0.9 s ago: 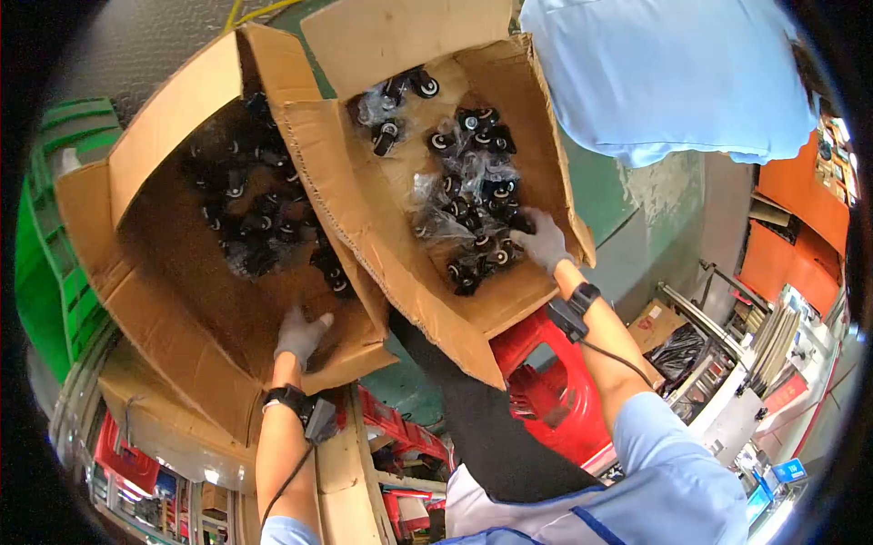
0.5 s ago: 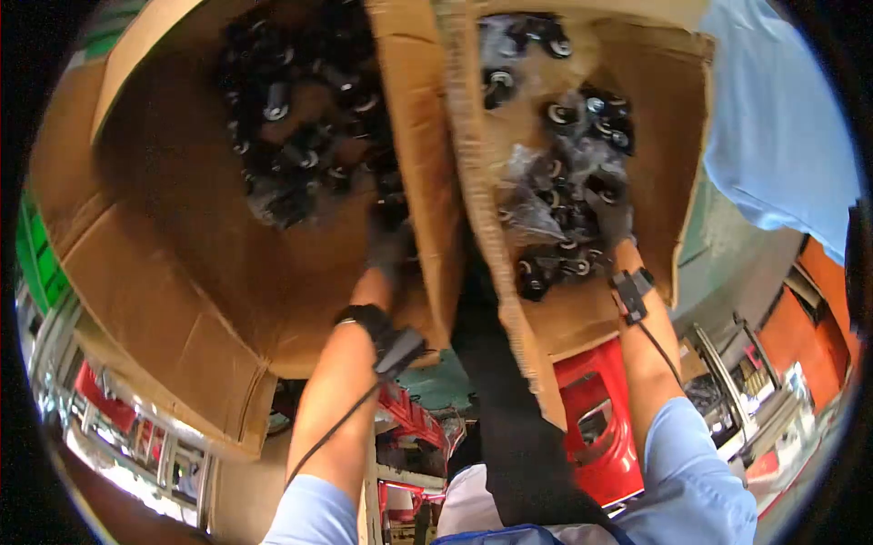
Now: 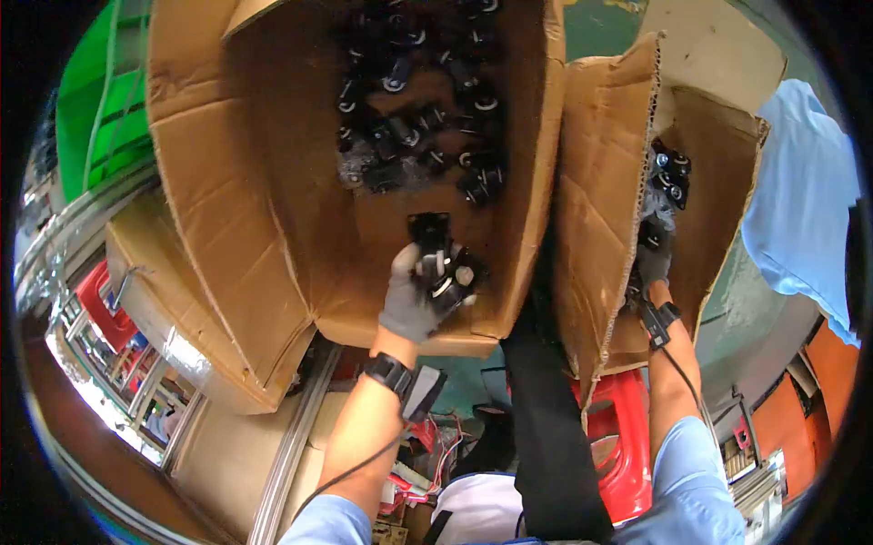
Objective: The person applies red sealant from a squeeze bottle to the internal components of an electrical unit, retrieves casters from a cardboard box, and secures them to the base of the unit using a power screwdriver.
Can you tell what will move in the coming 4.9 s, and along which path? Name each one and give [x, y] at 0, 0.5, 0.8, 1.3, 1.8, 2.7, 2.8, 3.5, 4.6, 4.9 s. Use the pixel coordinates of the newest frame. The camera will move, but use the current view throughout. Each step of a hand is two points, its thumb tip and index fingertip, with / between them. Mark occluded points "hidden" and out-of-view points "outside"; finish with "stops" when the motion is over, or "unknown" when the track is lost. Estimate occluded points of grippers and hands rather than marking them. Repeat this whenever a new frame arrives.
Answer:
bunch of black casters: [443, 266] [429, 508] outside outside outside outside stops
bunch of black casters: [652, 234] [709, 353] outside outside outside stops
handful of brass screws: hidden hidden hidden hidden hidden hidden hidden hidden outside [541, 537]
left hand: [421, 244]/[451, 246] [374, 492]/[423, 480] outside outside outside outside outside outside outside [536, 537]/[531, 534]
right hand: [631, 243]/[647, 220] [712, 365]/[727, 333] outside outside outside outside outside outside outside outside

